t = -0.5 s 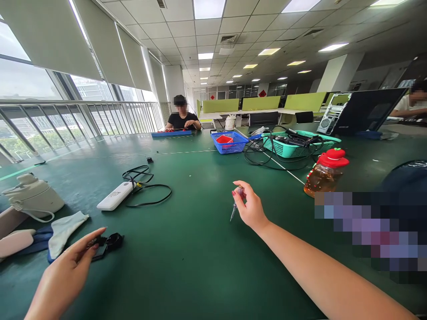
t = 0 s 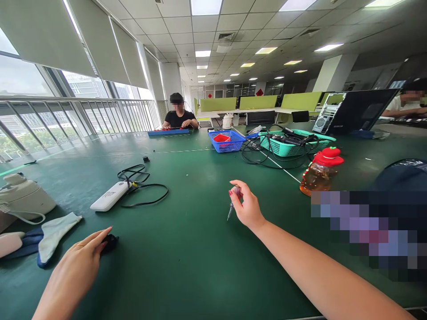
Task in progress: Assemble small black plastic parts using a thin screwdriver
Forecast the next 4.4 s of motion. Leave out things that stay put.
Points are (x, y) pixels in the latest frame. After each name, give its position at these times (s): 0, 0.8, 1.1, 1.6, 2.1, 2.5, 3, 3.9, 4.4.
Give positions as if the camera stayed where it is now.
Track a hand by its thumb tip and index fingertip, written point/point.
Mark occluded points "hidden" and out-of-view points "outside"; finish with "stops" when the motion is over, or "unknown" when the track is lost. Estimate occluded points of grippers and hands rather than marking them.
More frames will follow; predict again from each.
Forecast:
small black plastic part: (110, 242) (110, 242) (110, 242) (109, 243) (107, 245) (106, 246) (111, 241) (115, 237) (121, 240)
left hand: (102, 239)/(108, 227) (97, 245)/(115, 225) (101, 244)/(117, 224) (115, 236)/(119, 228) unknown

